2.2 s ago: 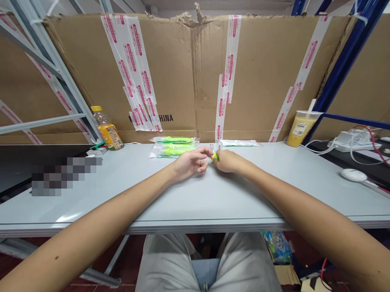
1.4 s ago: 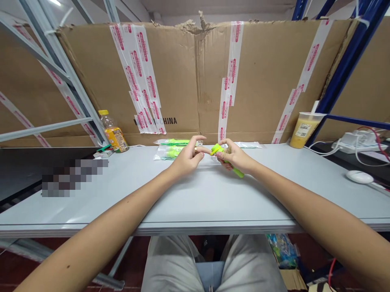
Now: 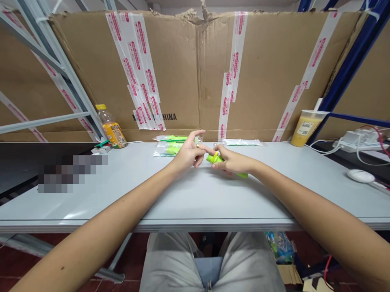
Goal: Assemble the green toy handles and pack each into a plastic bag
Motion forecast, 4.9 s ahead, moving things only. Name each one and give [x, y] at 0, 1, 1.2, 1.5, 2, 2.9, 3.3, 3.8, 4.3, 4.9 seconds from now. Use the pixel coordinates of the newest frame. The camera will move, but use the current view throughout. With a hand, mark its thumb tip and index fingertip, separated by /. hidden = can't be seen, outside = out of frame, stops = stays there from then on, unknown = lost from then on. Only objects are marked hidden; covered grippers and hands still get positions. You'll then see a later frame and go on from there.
green toy handle: [226, 165] [226, 157] [225, 160] [225, 162] [225, 166] [225, 165] [233, 157] [226, 165] [224, 162] [234, 146]
left hand: [206, 155]/[207, 135] [198, 153]/[203, 145] [209, 153]/[209, 144] [215, 154]/[216, 142] [218, 162]/[220, 153] [217, 166]/[212, 155] [212, 159]/[213, 151] [216, 156]/[212, 157] [214, 156]/[213, 154] [215, 147]/[218, 142]
right hand: [213, 167]/[213, 156] [221, 147]/[222, 145] [217, 152]/[220, 148] [215, 153]/[219, 151] [217, 158]/[212, 159] [214, 147]/[214, 163] [222, 143]/[223, 152] [214, 154]/[216, 162] [217, 157]/[216, 161] [235, 144]/[233, 149]

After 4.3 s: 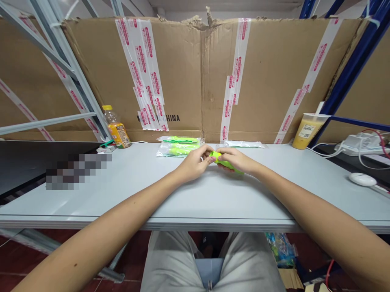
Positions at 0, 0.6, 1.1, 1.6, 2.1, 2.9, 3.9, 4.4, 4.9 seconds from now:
green toy handle: [226, 162] [236, 147] [234, 150] [232, 151] [241, 147] [242, 156] [235, 148] [232, 149] [230, 150]
small white toy insert: hidden hidden [214, 145] [220, 146] [235, 123] [228, 140] [224, 145] [223, 146] [220, 148]
clear plastic toy cap: hidden [225, 152] [225, 152] [225, 152] [225, 152] [210, 135] [218, 142] [219, 144] [215, 145]
left hand: [216, 157]/[216, 155] [217, 148]/[220, 143] [211, 139]/[205, 142] [221, 143]/[217, 143] [221, 150]/[221, 136] [201, 129]/[199, 130] [213, 136]/[210, 134] [221, 140]/[211, 139] [219, 143]/[215, 146]
right hand: [219, 158]/[218, 161] [237, 145]/[235, 150] [233, 148]/[232, 153] [231, 150]/[229, 154] [241, 138]/[236, 136] [230, 139]/[230, 144] [226, 151]/[227, 151] [225, 157]/[228, 152] [227, 157]/[220, 147]

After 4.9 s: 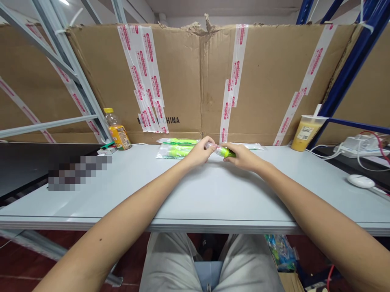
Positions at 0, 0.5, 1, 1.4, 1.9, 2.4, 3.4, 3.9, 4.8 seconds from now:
green toy handle: [229, 152] [229, 153] [228, 153] [229, 158] [221, 158] [226, 161] [227, 155] [226, 156] [227, 165]
clear plastic toy cap: [213, 148] [214, 150] [214, 151] [215, 156] [213, 159] [217, 162] hidden hidden [211, 165]
left hand: [218, 146]/[215, 148] [216, 141]/[208, 152] [219, 148]/[213, 153] [220, 158]/[218, 156] [216, 171]/[211, 168] [217, 169]/[214, 167] [221, 171]/[211, 166] [217, 168]/[212, 166] [218, 172]/[219, 163]
right hand: [226, 159]/[219, 149] [225, 159]/[218, 149] [223, 161]/[217, 150] [224, 166]/[221, 162] [222, 164]/[220, 158] [226, 167]/[227, 165] [221, 162]/[224, 156] [224, 161]/[225, 157] [222, 167]/[219, 163]

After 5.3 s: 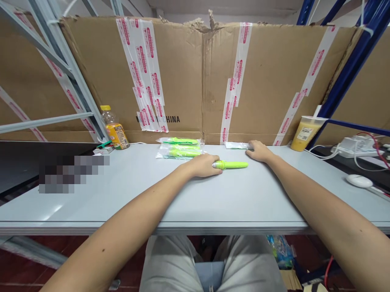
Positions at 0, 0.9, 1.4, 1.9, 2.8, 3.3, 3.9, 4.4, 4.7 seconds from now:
green toy handle: [233, 165] [230, 163] [218, 154] [209, 149] [213, 147] [219, 151] [225, 151] stops
clear plastic toy cap: [215, 165] [213, 163] hidden hidden [198, 150] [201, 150] [208, 150] stops
left hand: [221, 172]/[217, 166] [219, 170]/[215, 163] [211, 160]/[205, 157] [202, 155]/[197, 152] [205, 157]/[203, 148] [211, 156]/[206, 150] [217, 156]/[211, 146] [219, 158]/[210, 143] [218, 156]/[208, 144]
right hand: [246, 151]/[247, 144] [245, 159]/[242, 147] [240, 159]/[239, 146] [243, 159]/[237, 144] [241, 158]/[232, 142] [237, 156]/[232, 147] [231, 158]/[226, 149] stops

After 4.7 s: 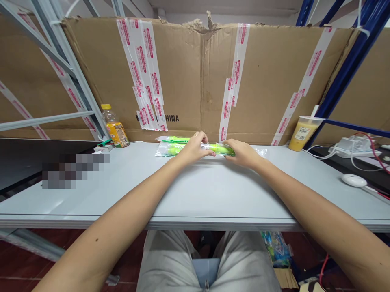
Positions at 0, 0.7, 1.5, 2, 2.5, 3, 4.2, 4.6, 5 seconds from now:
green toy handle: [224, 149] [226, 149] [229, 147] [228, 149] [230, 147] [230, 149] hidden [233, 158] [235, 161]
clear plastic toy cap: [207, 147] [209, 147] [217, 143] [219, 146] [220, 143] [219, 145] [219, 150] [214, 148] [214, 152]
clear plastic bag: [235, 151] [234, 150] [233, 150] [233, 150] [232, 148] [232, 150] [222, 151] [229, 155] [230, 159]
left hand: [215, 154]/[206, 142] [213, 143]/[203, 139] [215, 142]/[207, 139] [218, 145]/[210, 142] [216, 144]/[210, 140] [213, 140]/[209, 143] [214, 147]/[215, 146] [204, 142]/[208, 142] [211, 149]/[209, 150]
right hand: [227, 156]/[223, 147] [229, 153]/[225, 144] [225, 152]/[223, 145] [223, 154]/[223, 145] [224, 151]/[225, 144] [223, 154]/[223, 146] [219, 161]/[219, 145] [229, 145]/[227, 154] [226, 156]/[226, 156]

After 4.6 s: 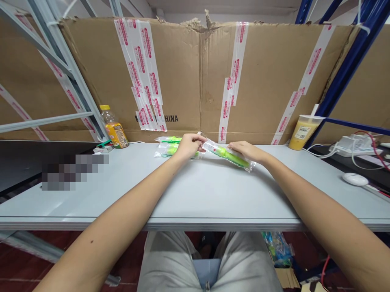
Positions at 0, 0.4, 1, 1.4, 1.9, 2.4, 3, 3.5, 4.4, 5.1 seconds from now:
green toy handle: [233, 158] [235, 161] [237, 164] [243, 171] [229, 170] [235, 188] [233, 190] [231, 185] [224, 186] [223, 182]
clear plastic toy cap: [213, 148] [214, 152] [215, 154] [219, 158] [215, 148] [221, 160] [220, 160] [221, 156] [219, 155] [220, 152]
clear plastic bag: [229, 155] [230, 159] [232, 161] [238, 168] [229, 168] [236, 190] [235, 192] [232, 188] [226, 188] [225, 183]
left hand: [204, 142]/[208, 142] [211, 149]/[209, 150] [213, 154]/[211, 151] [215, 155]/[214, 153] [213, 139]/[210, 140] [223, 153]/[220, 152] [222, 154]/[221, 153] [219, 151]/[216, 150] [217, 149]/[218, 148] [217, 144]/[216, 142]
right hand: [229, 145]/[227, 154] [226, 156]/[226, 156] [226, 159]/[223, 158] [227, 165]/[222, 161] [215, 156]/[213, 152] [219, 151]/[221, 152] [220, 151]/[221, 152] [223, 148]/[226, 148] [221, 150]/[223, 148] [226, 146]/[227, 143]

